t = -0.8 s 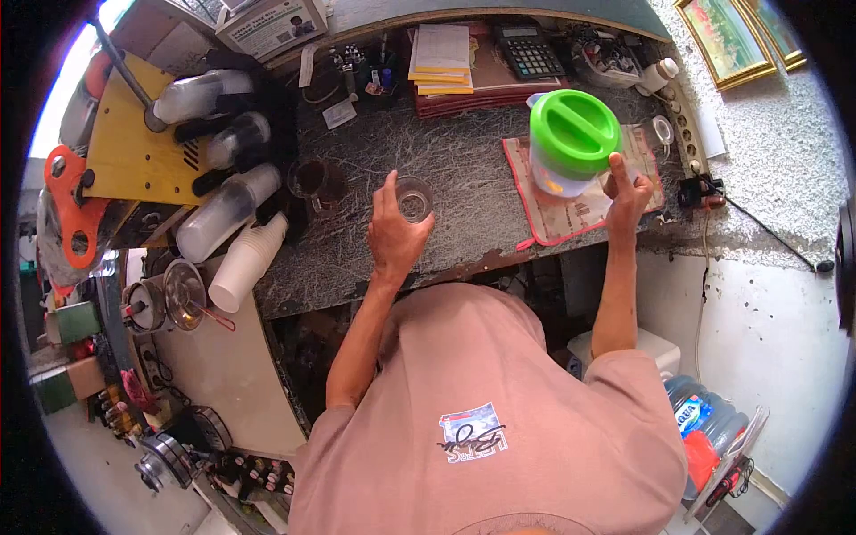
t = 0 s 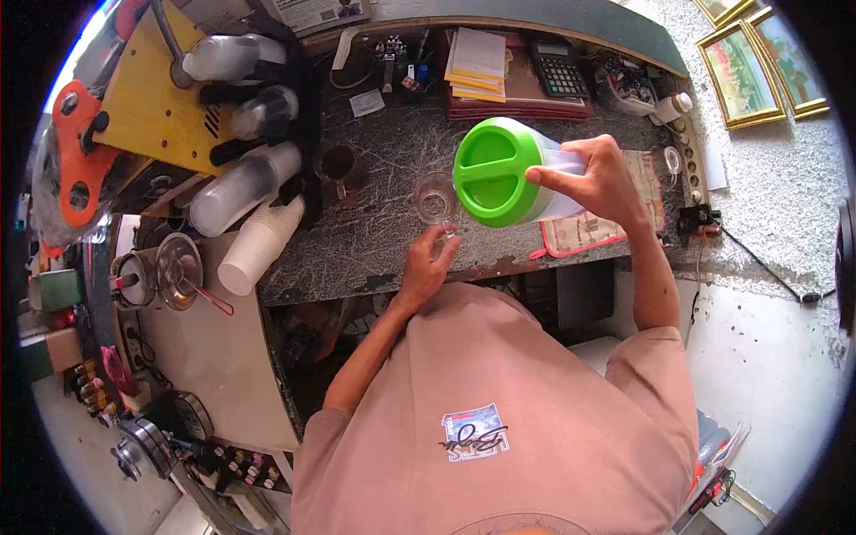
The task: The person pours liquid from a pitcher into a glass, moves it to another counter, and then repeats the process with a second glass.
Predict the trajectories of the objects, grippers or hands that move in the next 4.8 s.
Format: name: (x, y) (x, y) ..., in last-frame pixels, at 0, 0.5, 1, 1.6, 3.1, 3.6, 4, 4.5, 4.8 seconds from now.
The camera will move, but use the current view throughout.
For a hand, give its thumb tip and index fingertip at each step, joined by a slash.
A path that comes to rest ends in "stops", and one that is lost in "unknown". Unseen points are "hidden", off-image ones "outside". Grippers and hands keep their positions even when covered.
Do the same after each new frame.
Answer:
plastic pitcher with green lid: (522, 173) (528, 174) (529, 173) (528, 173) (529, 170) (527, 172) (521, 177) (516, 184) (574, 184)
right hand: (531, 172)/(546, 170) (533, 177)/(553, 171) (532, 177)/(559, 171) (531, 179)/(557, 168) (532, 175)/(558, 162) (529, 178)/(556, 165) (522, 182)/(550, 172) (555, 187)/(565, 194) (644, 181)/(629, 196)

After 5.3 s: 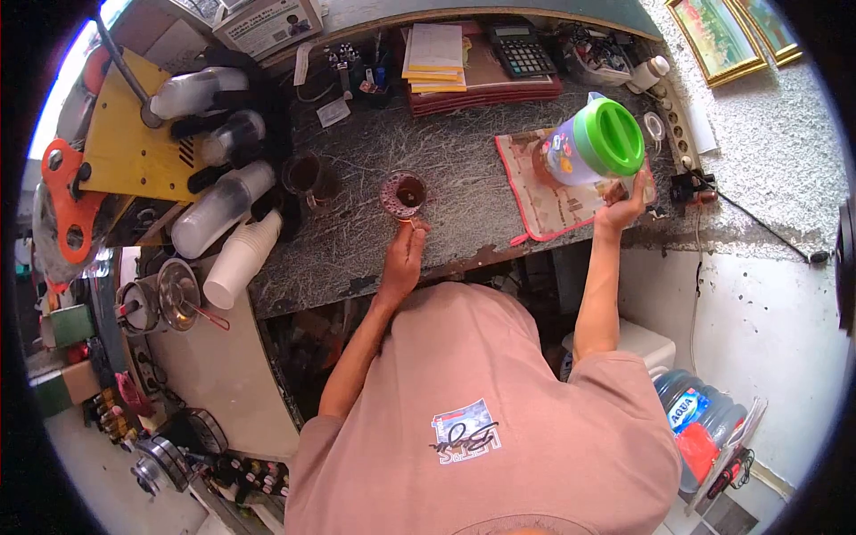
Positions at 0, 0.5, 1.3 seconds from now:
left hand: (419, 231)/(425, 229) (421, 230)/(416, 225) (421, 219)/(378, 191)
right hand: (642, 172)/(626, 170) (635, 177)/(625, 175) (406, 222)/(400, 182)

